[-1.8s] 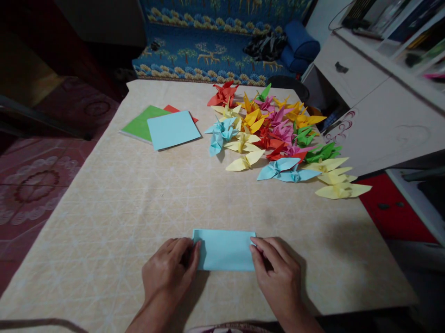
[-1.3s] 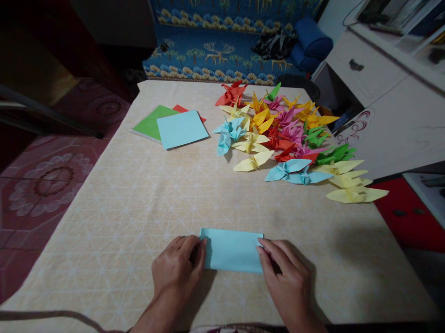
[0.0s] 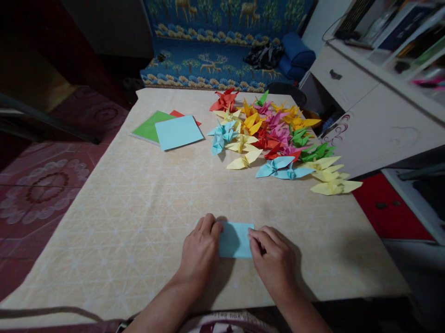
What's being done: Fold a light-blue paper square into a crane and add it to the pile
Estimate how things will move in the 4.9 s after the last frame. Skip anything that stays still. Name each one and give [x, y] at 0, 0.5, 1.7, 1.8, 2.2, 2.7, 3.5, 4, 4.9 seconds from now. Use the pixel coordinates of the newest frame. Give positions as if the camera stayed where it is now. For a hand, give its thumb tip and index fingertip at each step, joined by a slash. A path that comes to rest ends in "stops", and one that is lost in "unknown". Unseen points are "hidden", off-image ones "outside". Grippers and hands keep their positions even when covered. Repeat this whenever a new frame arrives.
folded light-blue origami paper: [227, 240] [228, 240] [231, 245] [234, 244] [227, 240] [224, 240] [227, 255] [223, 241] [221, 234]
left hand: [213, 234]/[221, 233] [226, 237]/[233, 230] unknown
right hand: [255, 235]/[248, 237] [255, 235]/[249, 236] [184, 274]/[210, 213] [186, 275]/[214, 213] [226, 291]/[240, 220] [246, 260]/[237, 236] [245, 279]/[226, 270] [229, 253]/[226, 260] [223, 234]/[222, 237]

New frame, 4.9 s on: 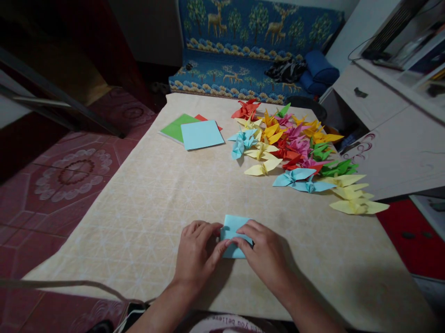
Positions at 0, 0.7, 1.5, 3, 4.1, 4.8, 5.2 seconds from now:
left hand: [228, 240]/[225, 230] [232, 245]/[225, 226] [228, 239]/[232, 234] [226, 238]/[234, 231] stops
right hand: [238, 236]/[237, 239] [243, 224]/[242, 230] [242, 222]/[243, 224] [252, 225]/[251, 220] [252, 224]/[254, 219] [252, 221]/[254, 218] [251, 220]/[252, 214]

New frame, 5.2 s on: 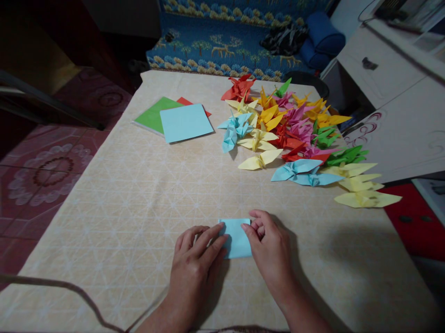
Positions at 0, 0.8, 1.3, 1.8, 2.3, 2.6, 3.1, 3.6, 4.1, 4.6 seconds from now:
folded light-blue origami paper: [236, 238] [235, 238] [236, 239] [232, 252] [235, 256] [231, 250] [231, 235] [235, 236] [224, 291] [215, 295]
left hand: [221, 248]/[230, 239] [218, 240]/[218, 209] [221, 241]/[219, 219] [225, 245]/[219, 247] [228, 249]/[225, 249] [225, 243]/[223, 243] [217, 233]/[215, 234] [227, 248]/[224, 250] [234, 268]/[228, 258] [223, 253]/[210, 258]
right hand: [247, 223]/[248, 216] [241, 221]/[243, 220] [246, 225]/[244, 227] [244, 246]/[243, 236] [249, 245]/[253, 257] [245, 239]/[249, 249] [234, 251]/[237, 233] [251, 238]/[248, 242] [234, 262]/[232, 275] [232, 268]/[226, 275]

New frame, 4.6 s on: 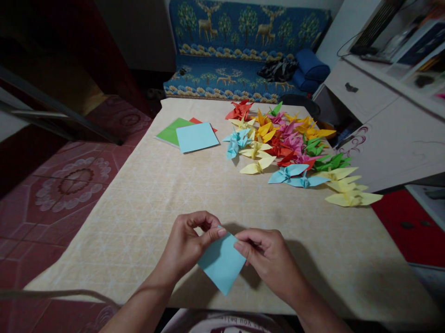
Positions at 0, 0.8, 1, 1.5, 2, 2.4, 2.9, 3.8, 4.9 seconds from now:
folded light-blue origami paper: [222, 262] [245, 214] [238, 217] [237, 220] [235, 222] [230, 227] [240, 227] [235, 229] [229, 225]
left hand: [228, 230]/[218, 235] [217, 221]/[232, 217] [252, 234]/[248, 230] [239, 232]/[236, 248] [234, 239]/[238, 238] [233, 237]/[239, 244] [223, 239]/[215, 257] [229, 254]/[237, 241] [227, 255]/[237, 244]
right hand: [235, 243]/[231, 250] [262, 220]/[263, 221] [256, 223]/[257, 222] [252, 227]/[248, 225] [248, 227]/[243, 226] [237, 239]/[234, 236] [249, 226]/[251, 231] [272, 240]/[253, 230] [250, 223]/[246, 226]

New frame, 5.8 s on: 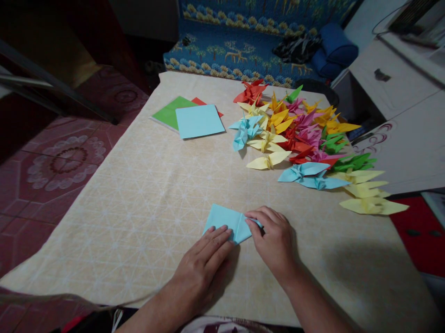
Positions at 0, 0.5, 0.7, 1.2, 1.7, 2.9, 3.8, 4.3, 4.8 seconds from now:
folded light-blue origami paper: [232, 225] [232, 224] [232, 223] [232, 225] [233, 226] [238, 228] [243, 234] [242, 270] [220, 254]
left hand: [226, 260]/[237, 244] [238, 267]/[243, 243] [238, 266]/[243, 243] [234, 257]/[242, 245] [236, 262]/[243, 246] [213, 251]/[213, 224] [230, 235]/[217, 219] [238, 245]/[235, 231] [226, 223]/[235, 233]
right hand: [250, 218]/[246, 218] [249, 218]/[246, 219] [249, 218]/[245, 219] [263, 218]/[268, 220] [229, 274]/[233, 232] [240, 234]/[246, 234] [256, 239]/[250, 247] [265, 239]/[257, 218] [255, 251]/[242, 248]

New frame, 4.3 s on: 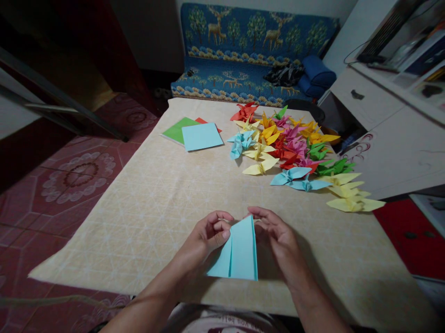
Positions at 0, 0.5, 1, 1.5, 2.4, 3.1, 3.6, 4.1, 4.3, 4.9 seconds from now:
folded light-blue origami paper: [238, 252] [220, 247] [209, 238] [232, 242] [224, 231] [219, 229] [214, 227] stops
left hand: [233, 230]/[232, 222] [225, 219]/[233, 229] [217, 205]/[219, 211] [230, 223]/[226, 229] [210, 248]/[219, 244] [207, 263]/[218, 249] [206, 263]/[218, 249] [205, 262]/[217, 247] [206, 262]/[220, 243] [208, 263]/[219, 242]
right hand: [255, 224]/[250, 212] [250, 241]/[238, 238] [250, 233]/[249, 214] [256, 219]/[256, 206] [240, 248]/[230, 235] [237, 234]/[233, 237] [219, 221]/[220, 223] [222, 217]/[221, 219] stops

